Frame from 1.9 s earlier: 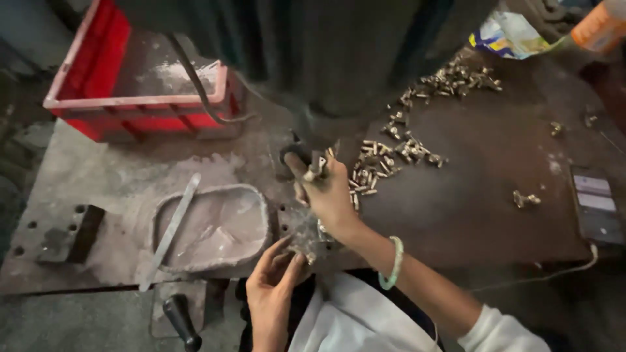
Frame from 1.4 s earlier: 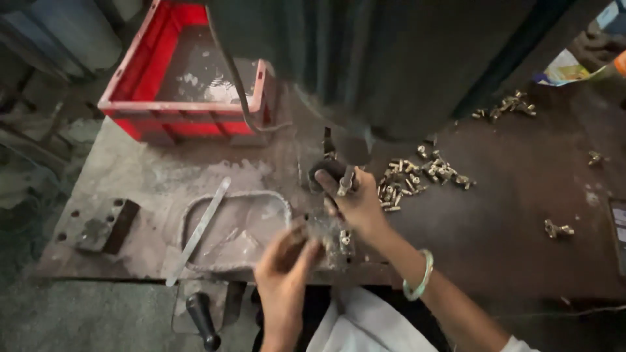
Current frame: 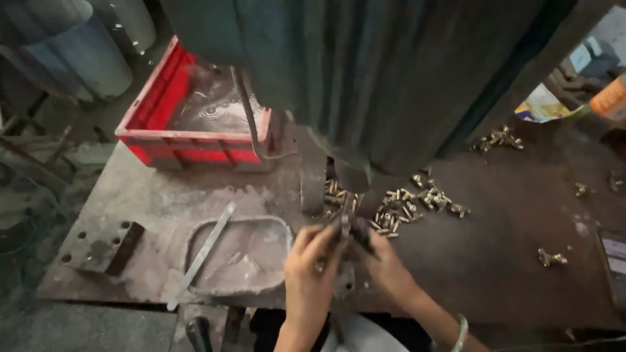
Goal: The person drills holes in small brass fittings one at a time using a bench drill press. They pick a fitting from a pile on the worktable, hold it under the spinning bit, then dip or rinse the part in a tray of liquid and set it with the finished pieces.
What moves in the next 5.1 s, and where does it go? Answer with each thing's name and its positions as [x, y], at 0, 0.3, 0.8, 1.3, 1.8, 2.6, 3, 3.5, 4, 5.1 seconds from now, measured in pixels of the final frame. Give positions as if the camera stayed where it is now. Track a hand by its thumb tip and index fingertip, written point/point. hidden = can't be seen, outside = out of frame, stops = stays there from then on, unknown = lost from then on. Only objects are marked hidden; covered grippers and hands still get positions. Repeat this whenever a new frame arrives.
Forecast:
dark rag: [360, 233] [368, 216] [366, 218] [361, 212] [363, 203] [366, 204] [363, 213] [366, 206] [366, 215] [363, 221]
brass valve fitting: [344, 226] [355, 204] [346, 212] [343, 206] [345, 208] [347, 207] [346, 210] [349, 197] [349, 203] [345, 214]
brass valve fitting: hidden hidden hidden hidden [376, 277] hidden hidden hidden hidden [304, 313]
small brass pin: hidden hidden hidden hidden hidden hidden hidden hidden [264, 279] [317, 289]
left hand: [345, 249]/[340, 228] [350, 228]/[348, 202] [401, 278]/[407, 254] [425, 224]/[417, 218] [370, 293]/[366, 275] [378, 273]/[376, 266] [388, 290]/[389, 275] [416, 317]/[420, 302] [272, 273]/[278, 260] [314, 305]/[310, 295]
right hand: [348, 245]/[343, 237] [356, 224]/[351, 212] [349, 226]/[346, 223] [347, 223]/[347, 212] [355, 221]/[344, 208] [353, 222]/[344, 215] [348, 222]/[343, 215] [350, 218]/[344, 215] [352, 219]/[347, 211] [347, 225]/[341, 219]

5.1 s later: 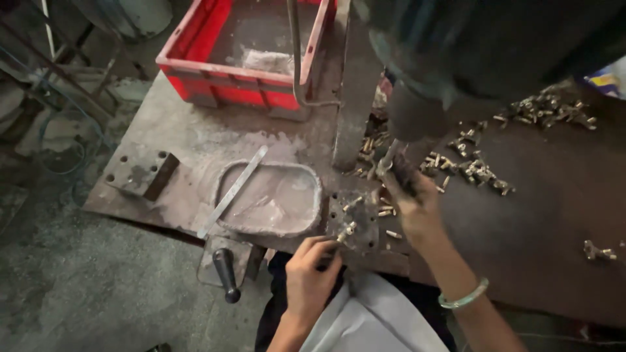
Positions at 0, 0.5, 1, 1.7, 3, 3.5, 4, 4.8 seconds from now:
dark rag: [403, 174] [408, 177] [408, 171] [393, 201] [403, 178] [407, 170] stops
brass valve fitting: [326, 258] [337, 233] [349, 207] [376, 190] [396, 158] [387, 163] stops
left hand: [337, 252]/[333, 242] [351, 226]/[348, 214] [358, 212]/[352, 193] [359, 194]/[360, 181] [390, 177]/[390, 155] [419, 197]/[424, 176] [388, 243]/[396, 229] [411, 264]/[416, 254]
right hand: [384, 176]/[378, 169] [389, 174]/[381, 172] [390, 172]/[382, 165] [389, 201]/[385, 197] [385, 181]/[382, 167] [389, 173]/[383, 166] [391, 173]/[387, 169] [388, 177]/[380, 171]

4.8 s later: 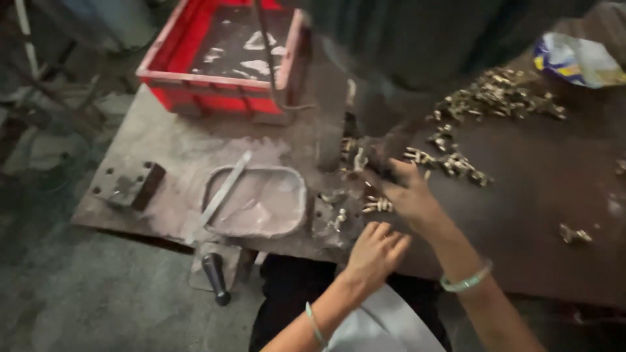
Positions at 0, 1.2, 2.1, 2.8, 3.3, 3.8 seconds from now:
dark rag: [380, 164] [372, 168] [376, 170] [376, 170] [383, 182] [368, 252]
brass valve fitting: hidden hidden hidden [318, 224] [349, 150] [349, 249]
left hand: [395, 259]/[400, 248] [312, 243]/[311, 237] [330, 210]/[327, 187] [324, 231]/[321, 212] [333, 179]/[330, 149] [336, 260]/[337, 250]
right hand: [365, 175]/[358, 170] [355, 172]/[348, 167] [359, 176]/[355, 168] [359, 173]/[351, 169] [370, 188]/[364, 175] [363, 258]/[365, 250]

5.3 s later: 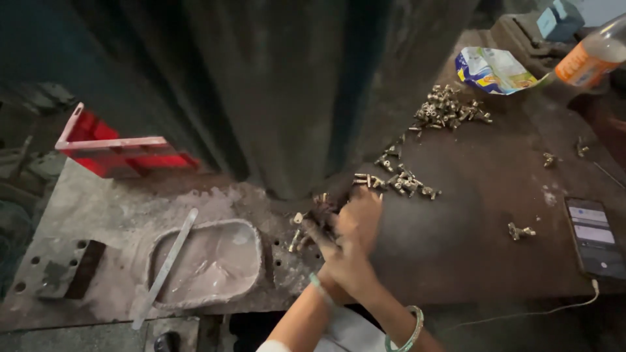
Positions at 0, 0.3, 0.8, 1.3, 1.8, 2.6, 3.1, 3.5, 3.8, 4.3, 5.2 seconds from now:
dark rag: [322, 215] [321, 210] [310, 212] [317, 220] [313, 217] [317, 218] [319, 218] [315, 219] [318, 215] [315, 232] [319, 229]
brass valve fitting: [298, 221] [302, 205] [288, 212] [297, 215] [295, 215] [297, 211] [297, 215] [297, 214] [298, 209] hidden hidden
brass valve fitting: hidden [310, 255] hidden hidden hidden hidden [282, 250] [271, 278] [272, 272] [298, 233] [295, 229]
left hand: [356, 222]/[334, 204] [307, 278]/[304, 262] [365, 285]/[360, 283] [223, 295]/[232, 279] [256, 299]/[258, 291] [282, 284]/[271, 274] [284, 259]/[279, 247] [272, 285]/[267, 263] [267, 282]/[260, 260] [261, 263]/[263, 238] [289, 257]/[281, 234]
right hand: [304, 225]/[308, 216] [306, 221]/[305, 213] [305, 234]/[295, 223] [300, 229]/[293, 217] [294, 226]/[288, 220] [299, 229]/[293, 223] [302, 223]/[295, 221] [299, 226]/[291, 223] [302, 221]/[292, 221] [308, 252]/[301, 234] [308, 247]/[301, 226]

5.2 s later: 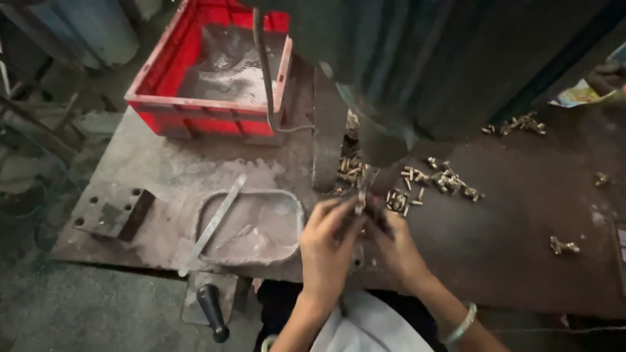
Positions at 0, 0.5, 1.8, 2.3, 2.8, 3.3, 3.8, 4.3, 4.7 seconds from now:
dark rag: [377, 210] [381, 200] [387, 186] [387, 193] stops
brass valve fitting: [360, 202] [363, 190] [368, 185] stops
brass valve fitting: hidden hidden hidden hidden hidden hidden [331, 272] [329, 257] [327, 245]
left hand: [360, 223]/[356, 199] [383, 260]/[386, 243] [341, 258]/[345, 246] [387, 292]/[402, 279] [282, 250]/[288, 239] [307, 264]/[306, 257] [342, 271]/[336, 260] [344, 239]/[343, 222] [333, 253]/[328, 236]
right hand: [364, 224]/[359, 205] [362, 203]/[358, 196] [373, 197]/[364, 190] [369, 199]/[365, 186] [366, 199]/[361, 186] [365, 197]/[357, 190] [367, 198]/[361, 189] [366, 196]/[358, 191] [367, 196]/[358, 193]

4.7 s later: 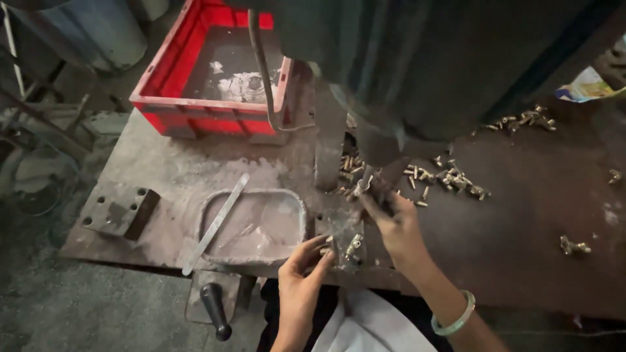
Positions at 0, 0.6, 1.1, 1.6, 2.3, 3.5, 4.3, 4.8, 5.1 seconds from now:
dark rag: [380, 193] [381, 191] [382, 193] [380, 220] [378, 213] [386, 187] [383, 183] [378, 196] [376, 195]
brass valve fitting: [326, 246] [341, 200] [337, 188] [362, 214] [362, 203] [360, 187] [363, 182] [362, 189] [358, 189]
left hand: [331, 254]/[327, 237] [331, 216]/[315, 188] [335, 207]/[328, 180] [331, 235]/[338, 211] [364, 232]/[356, 211] [399, 285]/[405, 275] [414, 261]/[416, 252] [277, 255]/[283, 244] [282, 242]/[283, 233]
right hand: [365, 197]/[356, 193] [367, 205]/[362, 198] [369, 205]/[364, 191] [370, 224]/[365, 214] [373, 231]/[368, 211] [369, 200]/[363, 199] [367, 202]/[361, 194] [362, 198]/[356, 190] [360, 200]/[354, 194]

